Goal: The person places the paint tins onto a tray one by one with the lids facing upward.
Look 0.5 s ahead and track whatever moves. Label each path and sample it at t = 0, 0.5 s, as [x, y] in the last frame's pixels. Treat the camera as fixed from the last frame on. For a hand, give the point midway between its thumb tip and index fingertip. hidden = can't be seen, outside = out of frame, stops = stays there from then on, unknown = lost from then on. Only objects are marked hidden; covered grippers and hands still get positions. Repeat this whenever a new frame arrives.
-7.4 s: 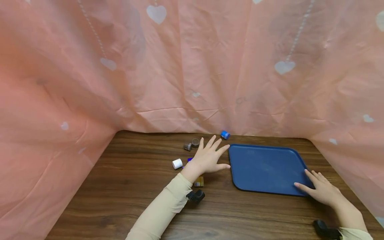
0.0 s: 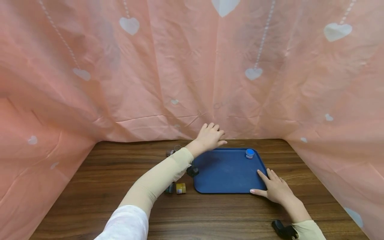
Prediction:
left hand: [229, 139] [207, 141]

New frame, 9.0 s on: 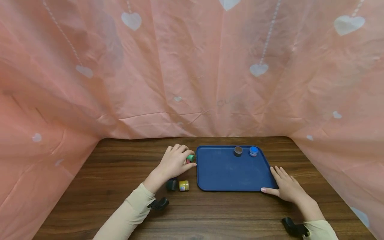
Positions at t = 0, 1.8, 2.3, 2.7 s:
yellow paint tin: [184, 185] [195, 176] [208, 164] [218, 155]
left hand: [198, 160] [201, 177] [214, 166] [223, 155]

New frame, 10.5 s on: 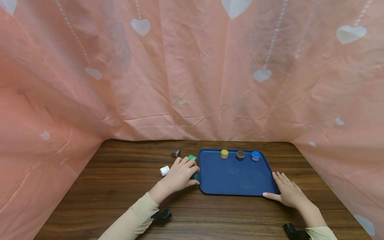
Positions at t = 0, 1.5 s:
dark teal paint tin: [196, 176] [217, 151]
left hand: [203, 178] [223, 151]

